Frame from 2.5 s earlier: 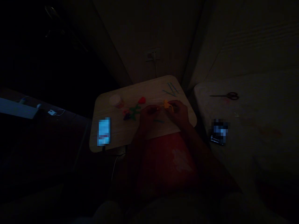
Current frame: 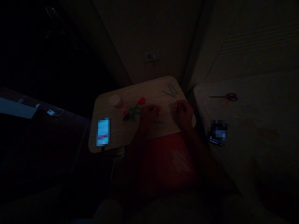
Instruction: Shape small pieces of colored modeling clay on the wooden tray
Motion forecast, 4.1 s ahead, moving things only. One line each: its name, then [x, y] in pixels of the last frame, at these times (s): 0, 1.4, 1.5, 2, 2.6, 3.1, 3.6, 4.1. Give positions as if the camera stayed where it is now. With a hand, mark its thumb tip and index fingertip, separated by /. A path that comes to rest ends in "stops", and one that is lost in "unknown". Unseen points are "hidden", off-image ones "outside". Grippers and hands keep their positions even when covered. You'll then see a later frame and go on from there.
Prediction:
left hand: [159, 107]/[159, 110] [161, 109]/[161, 114] [161, 110]/[162, 114] [160, 111]/[161, 109] [163, 109]/[159, 106] [163, 108]/[162, 105] [141, 118]/[143, 114] [148, 116]/[147, 116]
right hand: [180, 104]/[174, 104] [162, 110]/[161, 112] [162, 110]/[161, 112] [163, 110]/[163, 111] [168, 107]/[169, 110] [171, 110]/[174, 111] [179, 107]/[177, 103] [160, 116]/[158, 116]

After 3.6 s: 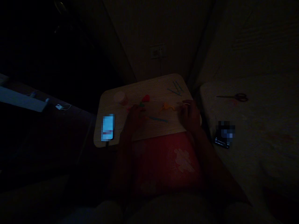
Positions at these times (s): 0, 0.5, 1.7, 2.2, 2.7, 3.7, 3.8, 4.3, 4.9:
small yellow-orange clay strip: hidden hidden hidden hidden [166, 105] [161, 111] stops
left hand: [144, 115]/[147, 111] [152, 114]/[151, 113] unknown
right hand: [184, 106]/[182, 101] [164, 115]/[162, 114] [126, 113]/[150, 91] [164, 101]/[167, 76] [181, 90]/[180, 75] [161, 114]/[162, 119] stops

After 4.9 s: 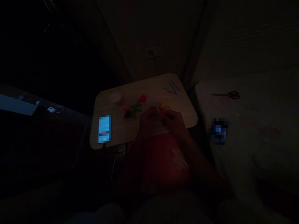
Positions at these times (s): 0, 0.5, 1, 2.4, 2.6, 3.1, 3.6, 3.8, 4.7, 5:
small yellow-orange clay strip: [158, 110] [157, 110] [158, 111] [159, 113] hidden hidden hidden hidden hidden [151, 111]
left hand: [161, 111]/[161, 113] [160, 112]/[159, 115] [161, 113]/[161, 116] [161, 113]/[162, 112] [157, 109]/[160, 110] [158, 114]/[163, 109] [144, 109]/[162, 95] [140, 122]/[150, 94] [133, 102]/[149, 93] [133, 103]/[152, 95]
right hand: [158, 114]/[160, 118] [159, 114]/[160, 117] [159, 116]/[160, 117] [159, 114]/[160, 118] [162, 110]/[163, 110] [156, 102]/[162, 79] [141, 115]/[155, 88] [127, 129]/[146, 94] [149, 117]/[147, 97] [160, 111]/[157, 107]

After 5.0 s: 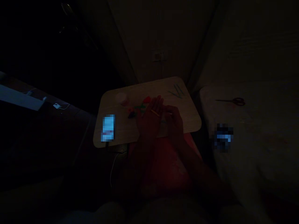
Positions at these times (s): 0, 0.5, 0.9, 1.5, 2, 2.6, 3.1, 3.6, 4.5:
yellow-orange clay figure: [169, 108] [168, 109] [167, 109] [167, 106] [168, 107] [168, 107] [165, 106] [163, 107] [158, 107]
small yellow-orange clay strip: [156, 113] [166, 115] [175, 114] [170, 113] [171, 113] [171, 112] [169, 114] [167, 114] hidden
left hand: [138, 104]/[157, 98] [158, 108]/[166, 104] [165, 107]/[163, 105] [169, 108]/[162, 105] [172, 110]/[164, 106] [172, 111]/[165, 107] [168, 108]/[160, 105] [166, 108]/[159, 106] [161, 107]/[155, 105]
right hand: [164, 114]/[161, 109] [165, 114]/[165, 115] [175, 113]/[175, 114] [172, 114]/[172, 114] [172, 115]/[172, 115] [172, 113]/[175, 115] [168, 115]/[171, 116] [166, 117]/[170, 117] [172, 119]/[171, 119]

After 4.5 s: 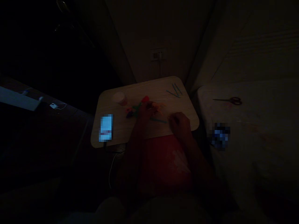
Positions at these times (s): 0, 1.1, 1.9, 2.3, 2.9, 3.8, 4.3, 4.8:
yellow-orange clay figure: [156, 106] [159, 108] [158, 108] [158, 108] [158, 108] [161, 109] [159, 107] [162, 110]
right hand: [170, 118]/[169, 119] [170, 114]/[170, 113] [172, 113]/[172, 114] [177, 110]/[174, 119] [173, 112]/[172, 114] [166, 115]/[166, 115] [174, 113]/[173, 114] [171, 110]/[169, 110]

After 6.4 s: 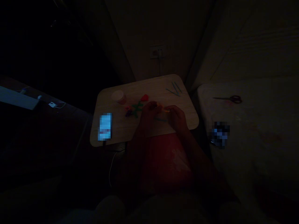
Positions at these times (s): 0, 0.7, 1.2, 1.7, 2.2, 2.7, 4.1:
small yellow-orange clay strip: [166, 111] hidden hidden hidden [163, 115] [164, 116] [164, 114]
left hand: [163, 106]/[158, 105] [162, 106]/[156, 104] [163, 108]/[163, 103] [165, 113]/[165, 108] [164, 114]/[161, 115] stops
right hand: [170, 109]/[166, 110] [168, 113]/[168, 116] [175, 106]/[174, 112] [170, 110]/[170, 113] [164, 114]/[165, 117] [165, 114]/[165, 118] [168, 112]/[166, 114]

